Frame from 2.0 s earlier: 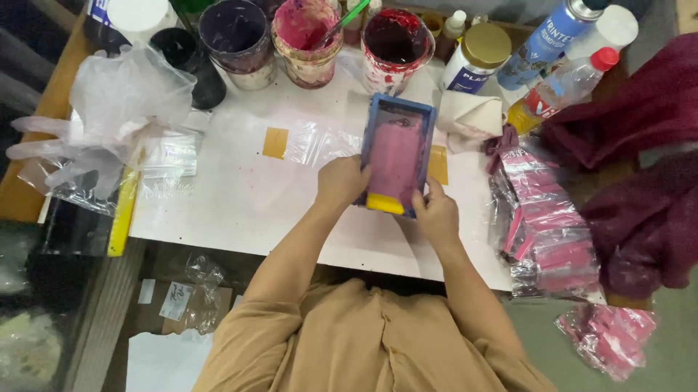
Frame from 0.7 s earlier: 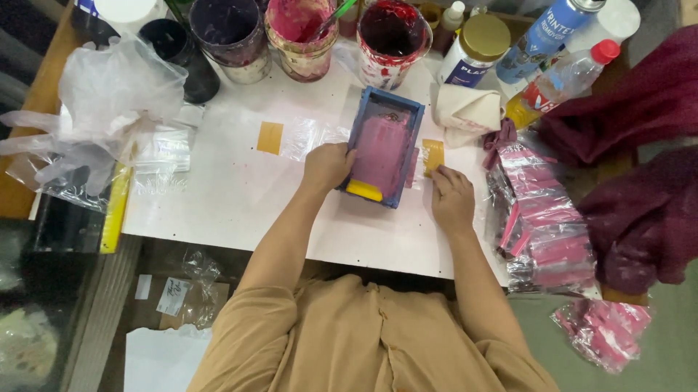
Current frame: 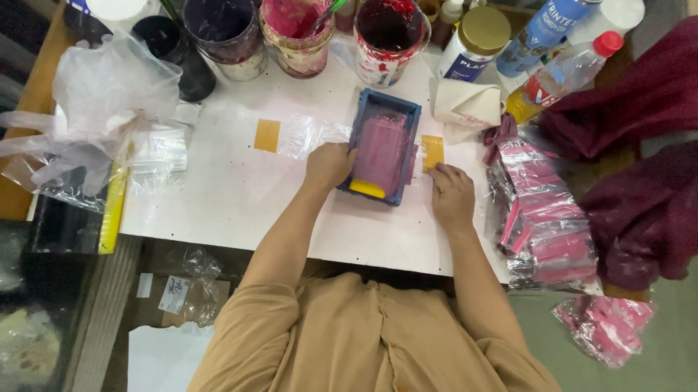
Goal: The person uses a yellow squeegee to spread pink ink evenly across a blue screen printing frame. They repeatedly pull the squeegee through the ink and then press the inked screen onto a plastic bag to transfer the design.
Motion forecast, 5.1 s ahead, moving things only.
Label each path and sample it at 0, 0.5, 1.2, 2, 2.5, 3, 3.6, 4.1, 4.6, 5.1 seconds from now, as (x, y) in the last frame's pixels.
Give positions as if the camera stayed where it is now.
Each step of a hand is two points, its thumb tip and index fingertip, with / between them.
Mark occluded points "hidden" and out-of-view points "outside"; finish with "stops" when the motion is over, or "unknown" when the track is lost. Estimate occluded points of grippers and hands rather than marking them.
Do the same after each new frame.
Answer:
left hand: (355, 152)/(346, 158) (355, 154)/(346, 159) (356, 160)/(348, 162) (356, 161)/(347, 157) (357, 161)/(347, 152) (349, 167)/(354, 135) (346, 190)/(360, 136) (338, 184)/(360, 135) stops
right hand: (437, 179)/(429, 172) (437, 179)/(429, 172) (437, 179)/(427, 171) (437, 179)/(429, 173) (437, 179)/(430, 169) (423, 158)/(425, 146) (403, 173)/(406, 153) (398, 189)/(408, 152) (398, 187)/(405, 117) (397, 187)/(404, 109)

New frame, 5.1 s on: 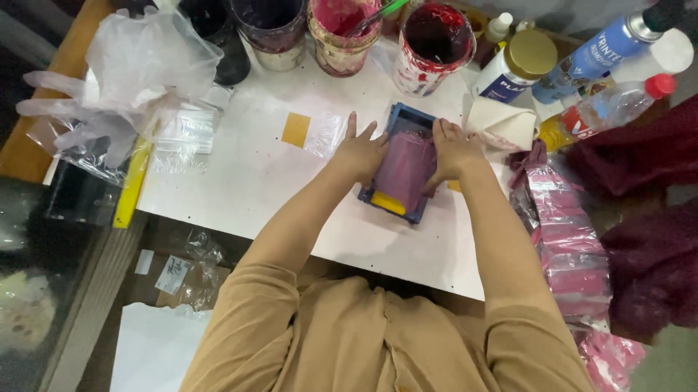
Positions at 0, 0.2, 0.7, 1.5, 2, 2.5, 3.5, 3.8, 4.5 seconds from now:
yellow squeegee: (388, 203) (388, 203) (393, 206) (410, 170) (417, 154) (405, 189) (404, 189) (405, 190) (420, 145)
left hand: (363, 190)/(389, 143) (364, 190)/(389, 145) (382, 212)/(387, 202) (407, 168)/(404, 173) (411, 152)/(409, 154) (397, 186)/(395, 190) (397, 193)/(394, 197) (400, 194)/(396, 198) (414, 144)/(412, 147)
right hand: (419, 198)/(437, 121) (420, 199)/(437, 123) (420, 199)/(436, 124) (424, 196)/(436, 123) (423, 196)/(436, 122) (423, 194)/(437, 122) (420, 196)/(435, 123) (424, 204)/(445, 143) (414, 211)/(435, 165)

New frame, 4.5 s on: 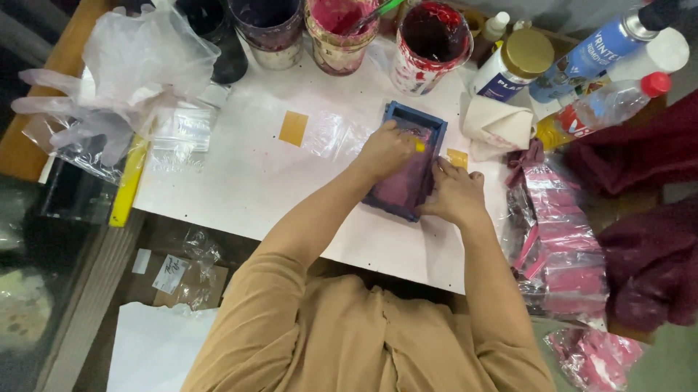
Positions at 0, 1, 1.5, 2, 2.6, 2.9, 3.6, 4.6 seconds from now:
yellow squeegee: (417, 146) (416, 150) (398, 189) (411, 169) (405, 180) (406, 175) (413, 157) (402, 173)
left hand: (410, 144)/(409, 147) (408, 146)/(409, 148) (390, 191)/(390, 194) (407, 167)/(403, 168) (398, 177)/(395, 181) (401, 174)/(398, 179) (408, 156)/(405, 158) (397, 168)/(395, 172)

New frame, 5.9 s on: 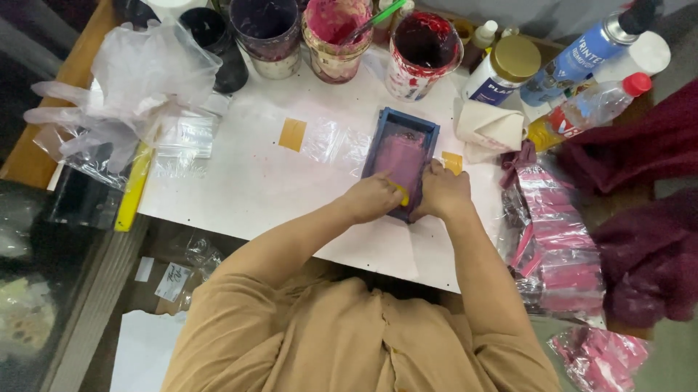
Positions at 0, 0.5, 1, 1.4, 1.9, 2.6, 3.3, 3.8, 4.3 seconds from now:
yellow squeegee: (401, 196) (413, 150) (400, 183) (408, 169) (409, 167) (404, 177) (407, 177) (413, 150) (399, 189)
left hand: (396, 199)/(393, 199) (408, 148)/(405, 146) (397, 189)/(396, 191) (400, 170)/(397, 170) (403, 167)/(403, 168) (400, 184)/(401, 183) (399, 179)/(398, 180) (405, 146)/(404, 149) (393, 195)/(392, 195)
right hand: (411, 221)/(428, 170) (410, 221)/(428, 169) (410, 223)/(428, 170) (411, 222)/(428, 171) (411, 225)/(428, 170) (428, 165)/(436, 125) (428, 179)/(431, 127) (436, 173)/(432, 127) (426, 179)/(431, 126)

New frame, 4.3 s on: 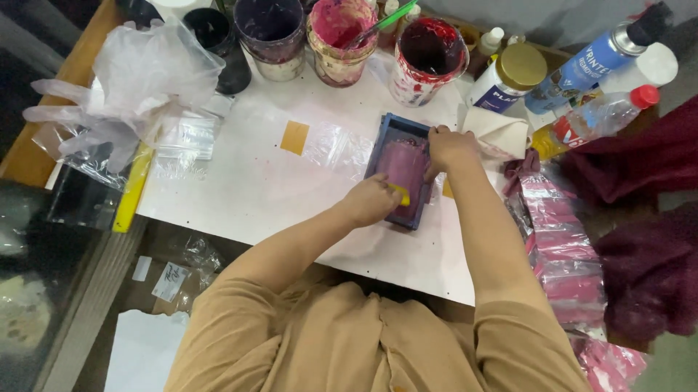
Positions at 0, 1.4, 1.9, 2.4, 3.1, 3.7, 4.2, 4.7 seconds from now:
yellow squeegee: (400, 195) (408, 183) (414, 150) (433, 159) (400, 155) (402, 165) (392, 158) (393, 206)
left hand: (393, 201)/(392, 201) (399, 185)/(396, 184) (409, 150)/(410, 141) (351, 166)/(349, 155) (356, 192)/(384, 138) (355, 192)/(382, 138) (362, 213)/(376, 153) (362, 214)/(375, 154)
right hand: (428, 186)/(434, 131) (422, 175)/(432, 132) (423, 156)/(420, 148) (440, 169)/(446, 163) (412, 163)/(403, 157) (413, 169)/(409, 169) (399, 161)/(396, 162) (407, 209)/(405, 210)

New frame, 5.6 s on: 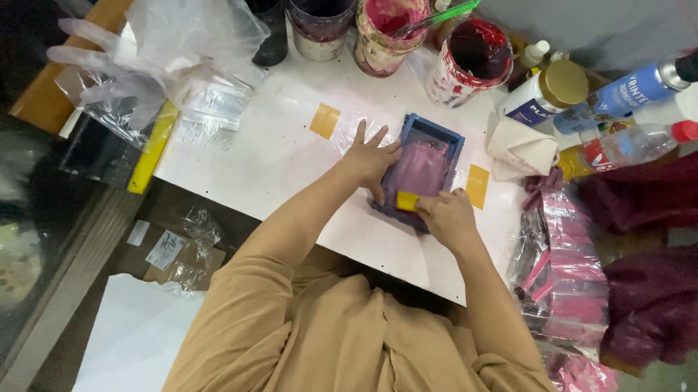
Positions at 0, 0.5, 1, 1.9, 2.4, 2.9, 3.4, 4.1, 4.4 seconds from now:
yellow squeegee: (408, 201) (423, 157) (421, 169) (428, 158) (419, 160) (418, 160) (420, 178) (403, 190) (416, 171)
right hand: (421, 211)/(421, 210) (429, 168)/(435, 165) (430, 179)/(435, 176) (438, 167)/(441, 164) (426, 171)/(430, 169) (435, 166)/(428, 167) (435, 184)/(430, 181) (418, 202)/(417, 201) (429, 178)/(430, 177)

